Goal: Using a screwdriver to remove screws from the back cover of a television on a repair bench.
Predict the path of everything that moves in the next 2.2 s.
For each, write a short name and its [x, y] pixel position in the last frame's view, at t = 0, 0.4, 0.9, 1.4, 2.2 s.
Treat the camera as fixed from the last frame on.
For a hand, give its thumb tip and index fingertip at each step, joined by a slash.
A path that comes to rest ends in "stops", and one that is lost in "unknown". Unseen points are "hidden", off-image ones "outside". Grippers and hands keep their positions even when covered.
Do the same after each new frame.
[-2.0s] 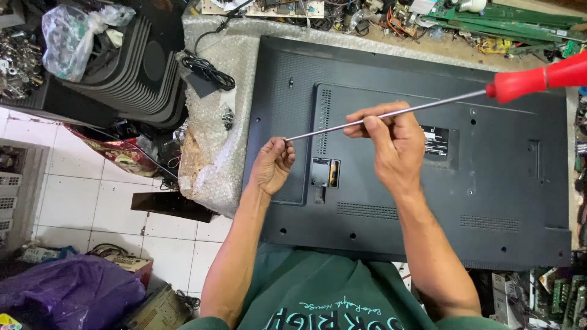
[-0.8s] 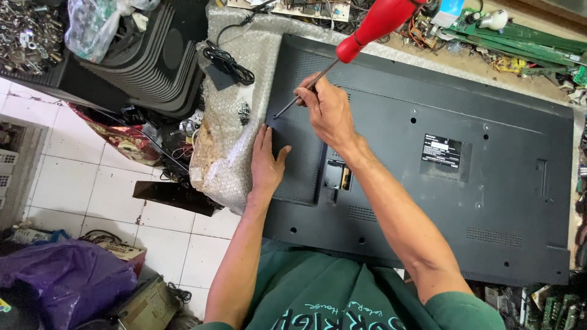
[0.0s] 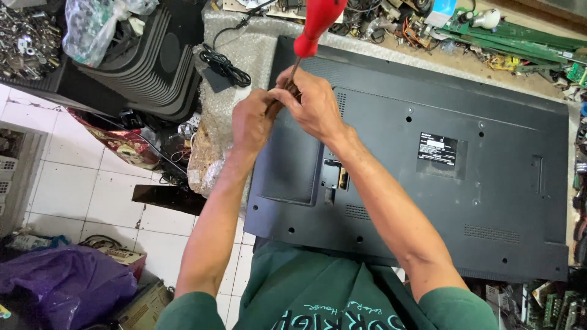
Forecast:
long red-handled screwdriver: [305, 46] [291, 50] [291, 47] [294, 54] [292, 54]
left hand: [283, 101]/[277, 100] [291, 100]/[285, 86] [291, 98]/[290, 87] [292, 99]/[286, 98] [290, 94]/[301, 78]
right hand: [274, 86]/[277, 83] [273, 79]/[278, 74] [283, 64]/[300, 16] [272, 26]/[304, 21] [262, 27]/[305, 15]

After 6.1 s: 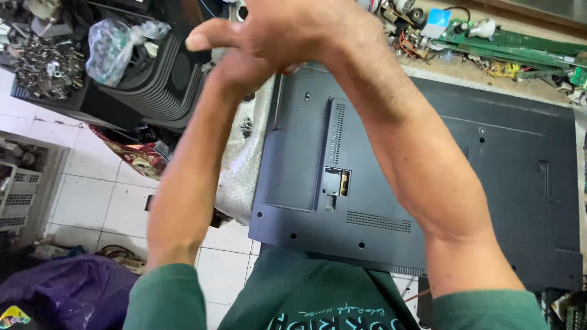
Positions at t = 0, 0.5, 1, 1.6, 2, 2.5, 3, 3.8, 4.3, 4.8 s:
long red-handled screwdriver: [280, 87] [284, 61] [293, 49] [282, 56] [277, 57] [276, 60] [276, 62] [435, 106] [540, 221] [538, 247]
small black screw: hidden hidden hidden hidden hidden hidden hidden hidden [294, 174] [301, 203]
left hand: [273, 41]/[268, 52] [286, 102]/[286, 92] [244, 139]/[239, 136] [239, 139]/[239, 139] [239, 140]/[240, 137] [240, 126]/[242, 122] [275, 72]/[278, 78] [260, 136]/[262, 135] [289, 174]/[295, 172] [295, 201]/[303, 199]

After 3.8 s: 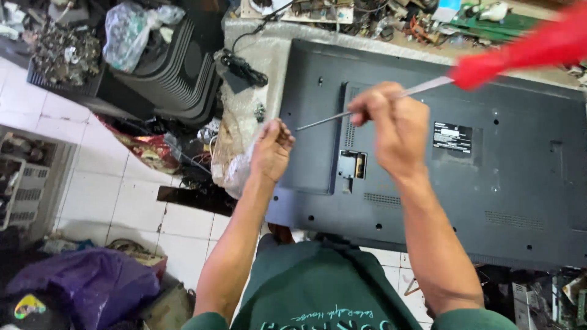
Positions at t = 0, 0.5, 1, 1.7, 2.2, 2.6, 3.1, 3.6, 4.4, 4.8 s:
long red-handled screwdriver: [468, 73] [576, 181] [573, 208] [418, 210] [362, 194] [347, 189] [310, 182] [297, 184] [288, 219] [301, 213]
small black screw: hidden [311, 158] [318, 187] [276, 212] [262, 209] [264, 207] hidden hidden hidden hidden
left hand: [277, 122]/[279, 120] [306, 159]/[312, 157] [312, 185]/[320, 183] [279, 221]/[265, 204] [277, 219]/[264, 202] [277, 219]/[263, 202] [285, 202]/[286, 195] [281, 205]/[291, 183] [253, 124]/[253, 118] [255, 123]/[256, 117]
right hand: [369, 90]/[352, 110] [452, 170]/[425, 177] [419, 205]/[408, 203] [326, 206]/[318, 208] [297, 199]/[291, 202] [291, 198]/[286, 200] [274, 199]/[276, 198] [274, 191]/[289, 165] [293, 214]/[299, 170] [318, 217]/[321, 165]

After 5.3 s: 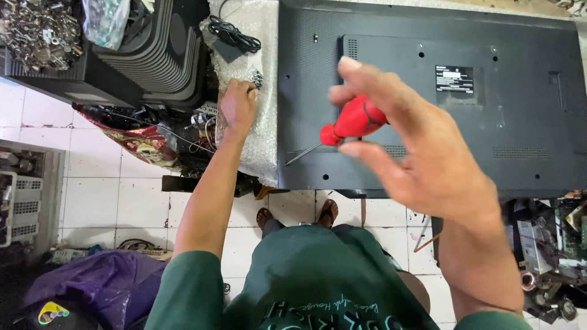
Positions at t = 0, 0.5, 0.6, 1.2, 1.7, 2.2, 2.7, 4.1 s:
long red-handled screwdriver: [330, 135] [324, 145] [332, 131] [301, 144] [310, 137] [312, 126] [313, 129] [312, 141]
left hand: [256, 90]/[253, 87] [267, 106]/[271, 107] [285, 121]/[288, 122] [308, 141]/[312, 119] [304, 138]/[304, 134] [301, 141]/[306, 133] [300, 140]/[303, 136] [297, 141]/[301, 135]
right hand: [334, 140]/[347, 80] [312, 147]/[325, 93] [301, 142]/[324, 87] [297, 143]/[292, 103] [298, 145]/[314, 94] [296, 137]/[321, 85] [301, 150]/[316, 93] [370, 137]/[312, 130]

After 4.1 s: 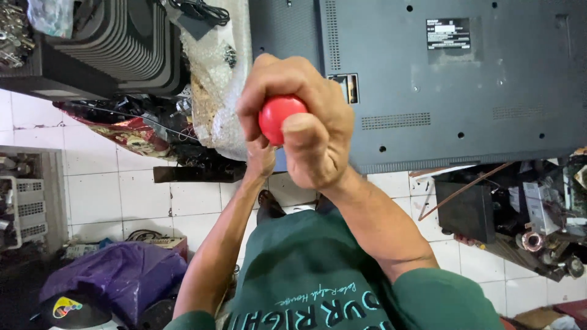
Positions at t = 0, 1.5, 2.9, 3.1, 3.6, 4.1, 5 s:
long red-handled screwdriver: [280, 121] outside outside outside outside outside outside
small black screw: hidden [309, 141] [427, 133] [448, 149] [467, 145] [508, 146] [536, 167]
left hand: [276, 121]/[281, 113] [306, 141]/[307, 140] [351, 179]/[363, 170] [354, 174]/[363, 163] [369, 161]/[372, 146] [414, 160]/[392, 144] [438, 160]/[437, 142]
right hand: [295, 121]/[242, 115] [472, 127]/[457, 128] [581, 143]/[575, 140] outside outside outside outside

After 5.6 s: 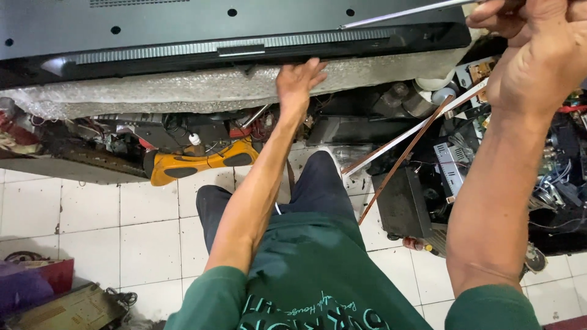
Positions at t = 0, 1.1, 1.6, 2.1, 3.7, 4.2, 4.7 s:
long red-handled screwdriver: [440, 6] [445, 7] [426, 3] [410, 1] hidden hidden [381, 4]
small black screw: [341, 27] [380, 17] hidden hidden hidden hidden [370, 6]
left hand: [313, 61]/[306, 63] [364, 56]/[361, 60] [410, 33]/outside [404, 48]/[434, 12] [320, 50]/[318, 52] [320, 20]/[305, 49] [320, 23]/[302, 55]

